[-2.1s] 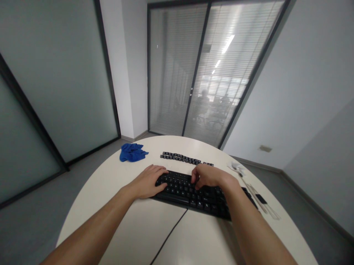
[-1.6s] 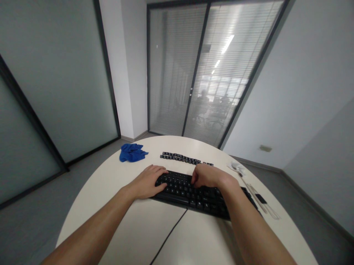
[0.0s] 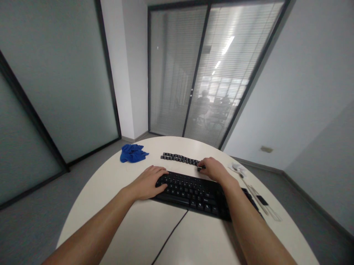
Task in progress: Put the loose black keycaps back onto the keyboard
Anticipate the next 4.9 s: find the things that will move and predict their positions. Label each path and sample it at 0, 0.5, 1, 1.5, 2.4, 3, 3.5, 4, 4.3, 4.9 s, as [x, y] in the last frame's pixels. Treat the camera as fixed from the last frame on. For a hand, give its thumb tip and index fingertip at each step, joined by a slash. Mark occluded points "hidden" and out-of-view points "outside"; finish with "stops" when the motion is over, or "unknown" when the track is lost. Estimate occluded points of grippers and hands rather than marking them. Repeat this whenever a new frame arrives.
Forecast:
black keycap: [199, 169] [197, 171] [199, 184] [199, 185] [198, 186] hidden hidden hidden hidden hidden
black keycap: hidden hidden hidden hidden hidden [203, 170] [203, 170] [202, 171] [203, 183] [204, 188]
right hand: [203, 171]/[199, 167] [198, 174]/[196, 172] [203, 188]/[197, 185] [203, 189]/[197, 187] [202, 191]/[198, 185] [205, 165]/[204, 166] [206, 173]/[202, 169] [203, 174]/[201, 172] [207, 187]/[203, 183] [208, 193]/[201, 188]

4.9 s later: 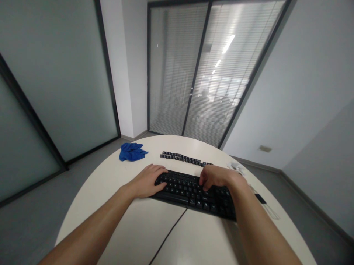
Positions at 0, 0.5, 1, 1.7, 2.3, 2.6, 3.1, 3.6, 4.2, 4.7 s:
black keycap: [206, 170] [206, 170] [206, 170] [206, 170] [206, 182] [207, 185] [207, 187] [208, 189] hidden hidden
left hand: [165, 184]/[169, 174] [165, 184]/[169, 174] [164, 183]/[169, 174] [165, 183]/[169, 174] [164, 183]/[168, 174] [164, 183]/[169, 174] [164, 183]/[168, 174] [164, 183]/[168, 174] [164, 181]/[167, 170] [164, 172]/[168, 167]
right hand: [207, 191]/[200, 187] [206, 192]/[204, 187] [209, 177]/[206, 175] [208, 173]/[206, 171] [209, 185]/[207, 183] [210, 190]/[207, 187] [211, 192]/[208, 188] [210, 193]/[209, 189] [204, 189]/[199, 184] [188, 186]/[187, 177]

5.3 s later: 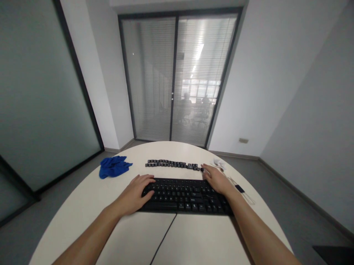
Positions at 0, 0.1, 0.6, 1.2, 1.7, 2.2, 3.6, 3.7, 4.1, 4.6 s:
black keycap: [202, 169] [202, 169] [205, 172] [205, 180] [203, 181] [203, 181] [205, 182] hidden hidden hidden
left hand: [152, 191]/[156, 183] [152, 191]/[156, 182] [152, 192]/[155, 184] [143, 188]/[147, 182] stops
right hand: [205, 173]/[202, 165] [204, 173]/[201, 166] [206, 175]/[204, 172] [206, 181]/[203, 180] [205, 183]/[202, 182] [205, 184]/[202, 183] [205, 182]/[204, 184] [204, 177]/[203, 180] [201, 175]/[197, 174] [201, 174]/[200, 177]

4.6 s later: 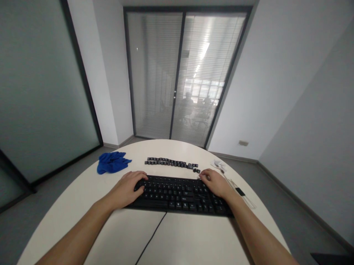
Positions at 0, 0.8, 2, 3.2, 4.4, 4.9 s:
black keycap: [199, 172] [202, 177] [197, 183] [200, 183] hidden hidden
right hand: [201, 175]/[200, 177] [204, 177]/[204, 176] [201, 185]/[195, 174] [200, 185]/[199, 181] [194, 175]/[191, 174] [199, 174]/[201, 176]

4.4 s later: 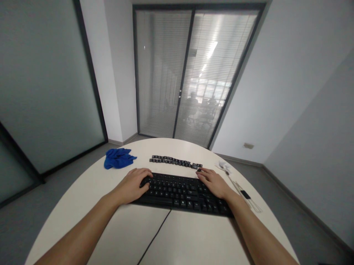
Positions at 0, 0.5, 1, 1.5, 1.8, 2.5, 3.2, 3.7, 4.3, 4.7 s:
black keycap: [199, 170] [203, 175] [202, 178] [200, 182] [200, 183] [200, 183] [200, 183] [201, 185] [199, 183] hidden
right hand: [199, 175]/[196, 174] [204, 174]/[206, 177] [203, 181]/[199, 176] [203, 185]/[197, 183] [202, 185]/[196, 184] [200, 184]/[198, 184] [201, 184]/[199, 184] [203, 189]/[198, 188] [202, 183]/[199, 186] [207, 171]/[205, 166]

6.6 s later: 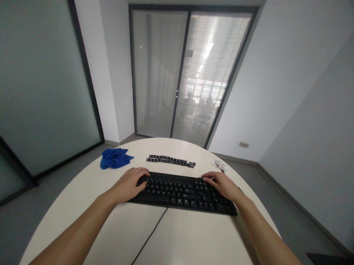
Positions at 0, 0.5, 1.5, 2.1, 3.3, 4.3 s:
black keycap: hidden [192, 166] [192, 166] [191, 164] [201, 171] [200, 171]
wide black keycap: hidden [193, 163] [193, 163] [190, 163] [189, 170] [189, 170]
right hand: [204, 178]/[202, 179] [204, 180]/[202, 179] [201, 169]/[199, 168] [195, 166]/[187, 164] [201, 173]/[198, 167] [203, 179]/[198, 163]

